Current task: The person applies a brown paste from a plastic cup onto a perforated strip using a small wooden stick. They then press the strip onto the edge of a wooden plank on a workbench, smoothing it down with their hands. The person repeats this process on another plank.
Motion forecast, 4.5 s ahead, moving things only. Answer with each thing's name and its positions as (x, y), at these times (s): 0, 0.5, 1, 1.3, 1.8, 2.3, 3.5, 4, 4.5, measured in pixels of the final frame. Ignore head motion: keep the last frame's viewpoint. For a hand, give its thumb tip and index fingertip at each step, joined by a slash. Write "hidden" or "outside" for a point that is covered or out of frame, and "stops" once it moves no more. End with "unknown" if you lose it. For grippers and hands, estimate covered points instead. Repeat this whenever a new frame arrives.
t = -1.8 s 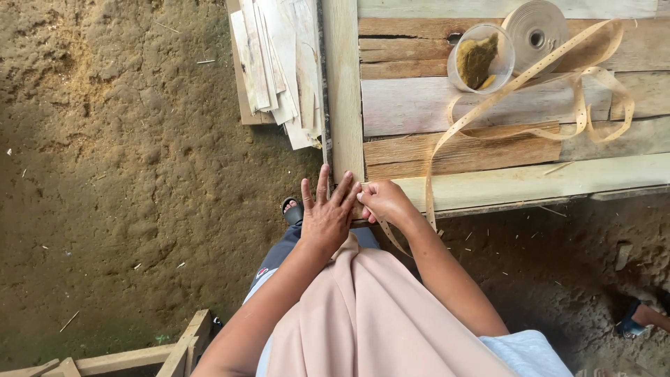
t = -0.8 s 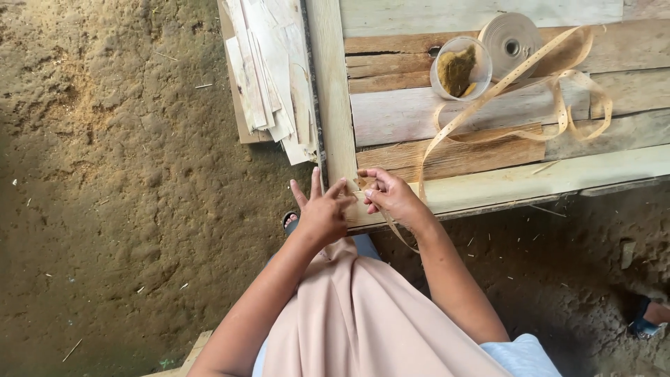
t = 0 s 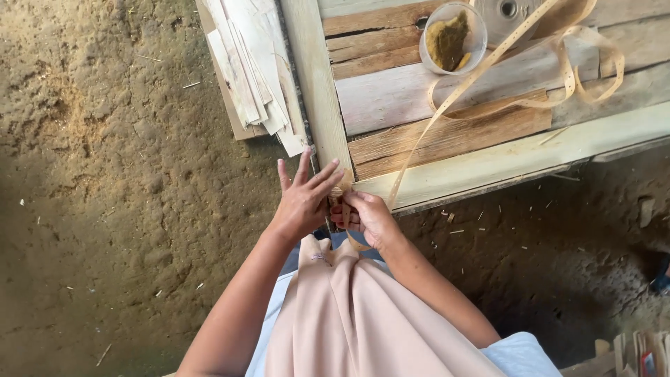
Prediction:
perforated brown paper tape strip: (440, 113) (440, 121) (435, 128) (438, 125) (441, 116) (458, 99) (513, 103) (520, 64) (499, 49)
left hand: (318, 199)/(343, 173) (320, 199)/(351, 181) (328, 208)/(349, 193) (325, 207)/(346, 192) (331, 213)/(348, 196) (377, 146)/(367, 116) (363, 141)/(369, 119) (446, 136)/(452, 118) (357, 160)/(354, 130)
right hand: (342, 194)/(339, 197) (339, 194)/(336, 199) (337, 202)/(337, 207) (338, 208)/(335, 212) (364, 190)/(369, 178) (382, 181)/(382, 177) (442, 132)/(435, 121) (467, 106)/(459, 102) (417, 131)/(429, 122)

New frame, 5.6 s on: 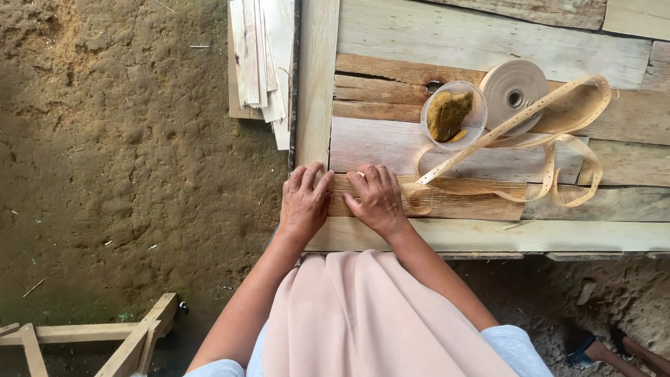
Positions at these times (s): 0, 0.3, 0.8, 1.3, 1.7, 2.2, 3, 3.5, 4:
perforated brown paper tape strip: (461, 155) (460, 156) (479, 152) (483, 151) (494, 145) (516, 136) (528, 105) (458, 112) (476, 86)
left hand: (328, 197)/(332, 175) (330, 196)/(334, 176) (367, 201)/(372, 173) (366, 202)/(372, 176) (365, 203)/(373, 176) (474, 220)/(471, 144) (413, 160)/(416, 175) (437, 133)/(441, 152) (452, 129)/(458, 153)
right hand: (346, 193)/(350, 177) (347, 193)/(350, 177) (394, 190)/(397, 177) (394, 193)/(399, 181) (411, 194)/(413, 179) (481, 175)/(479, 148) outside (478, 132)/(469, 104) (450, 166)/(430, 121)

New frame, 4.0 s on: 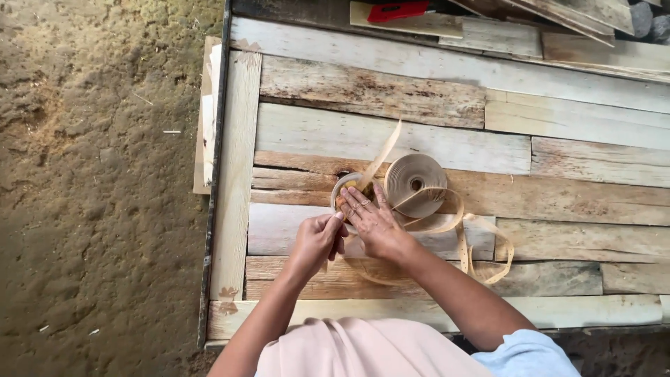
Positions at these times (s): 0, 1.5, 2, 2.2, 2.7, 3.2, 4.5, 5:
perforated brown paper tape strip: (368, 176) (387, 243) (364, 197) (358, 193) (362, 166) (382, 283) (267, 290) (252, 229)
left hand: (341, 216)/(348, 237) (375, 276)/(401, 288) (352, 212)/(360, 230) (351, 209)/(358, 225) (349, 213)/(347, 231) (365, 241)/(371, 263) (259, 198)/(279, 185) (236, 166)/(259, 162)
right hand: (364, 245)/(342, 204) (398, 241)/(355, 213) (410, 134)/(416, 124) (382, 193)/(372, 181) (356, 240)/(346, 205) (370, 247)/(348, 208) (309, 272)/(320, 245) (253, 245)/(255, 246)

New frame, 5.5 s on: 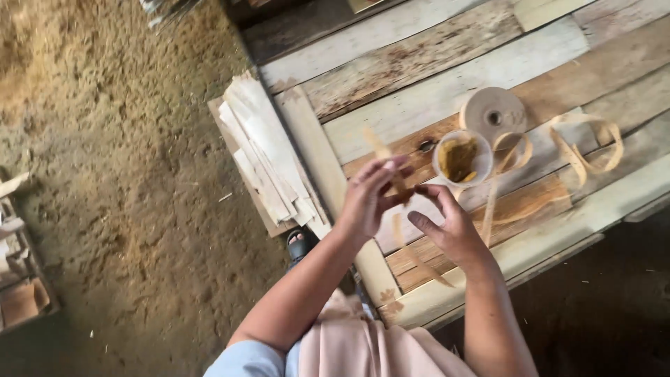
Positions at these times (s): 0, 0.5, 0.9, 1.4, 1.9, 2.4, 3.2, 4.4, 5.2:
perforated brown paper tape strip: (402, 199) (371, 163) (341, 114) (319, 103) (320, 105) (323, 111) (325, 115) (333, 133) (337, 149)
left hand: (392, 163)/(400, 158) (346, 112)/(349, 113) (325, 67)/(328, 70) (301, 67)/(302, 68) (300, 76)/(297, 73) (299, 73)/(308, 62) (314, 90)/(310, 72) (323, 105)/(317, 79) (322, 112)/(323, 88)
right hand: (407, 217)/(415, 189) (386, 191)/(388, 197) (362, 121)/(382, 99) (326, 126)/(326, 135) (328, 130)/(330, 139) (328, 134)/(330, 142) (333, 132)/(332, 144) (337, 149)/(336, 159) (346, 124)/(339, 111)

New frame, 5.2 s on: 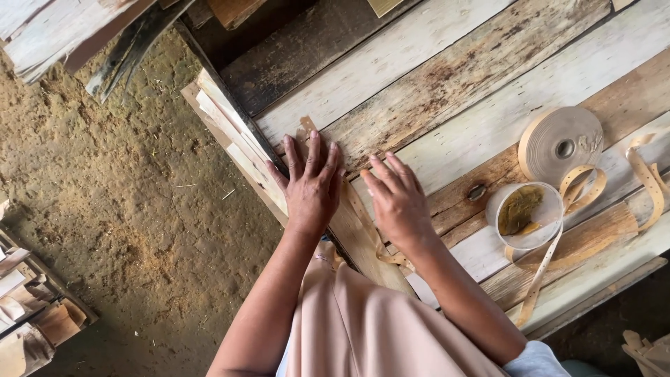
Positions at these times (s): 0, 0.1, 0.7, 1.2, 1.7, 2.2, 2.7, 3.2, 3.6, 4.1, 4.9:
perforated brown paper tape strip: (366, 225) (364, 224) (367, 226) (380, 245) (390, 247) (387, 245) (388, 252) (392, 255) (401, 269) (411, 280) (411, 286)
left hand: (340, 174)/(337, 144) (340, 173)/(338, 144) (344, 180)/(338, 145) (343, 181)/(336, 144) (344, 181)/(336, 143) (345, 182)/(335, 138) (360, 206)/(337, 173) (370, 222)/(351, 191) (373, 223)/(351, 191) stops
right hand: (373, 190)/(363, 175) (369, 188)/(360, 169) (381, 201)/(376, 191) (386, 274)/(394, 253) (410, 278)/(411, 267) (400, 273)/(406, 266) (400, 271)/(405, 265) (403, 272)/(404, 274) (416, 298)/(415, 301) (432, 310)/(429, 319) (423, 303)/(421, 315)

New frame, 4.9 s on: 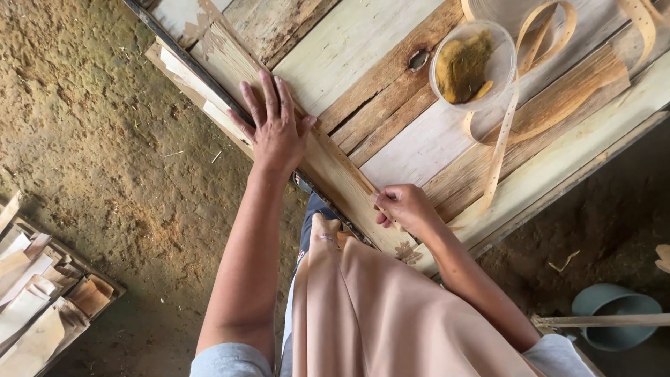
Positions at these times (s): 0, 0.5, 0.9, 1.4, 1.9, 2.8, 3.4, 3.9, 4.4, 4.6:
perforated brown paper tape strip: (360, 180) (367, 183) (377, 195) (387, 207) (396, 214) (407, 226) (418, 239) (419, 234) (400, 221) (393, 214)
left hand: (311, 115)/(279, 77) (374, 101)/(353, 64) (369, 99)/(352, 64) (362, 100)/(342, 64) (395, 141)/(374, 109) (397, 142)/(377, 110) stops
right hand: (377, 198)/(376, 211) (378, 201)/(379, 216) (393, 220)/(399, 231) (408, 228)/(414, 244) (408, 226)/(422, 242) (425, 247)/(432, 258) (469, 168)/(483, 134) (436, 99)/(448, 59) (408, 233)/(418, 212) (406, 223)/(407, 210)

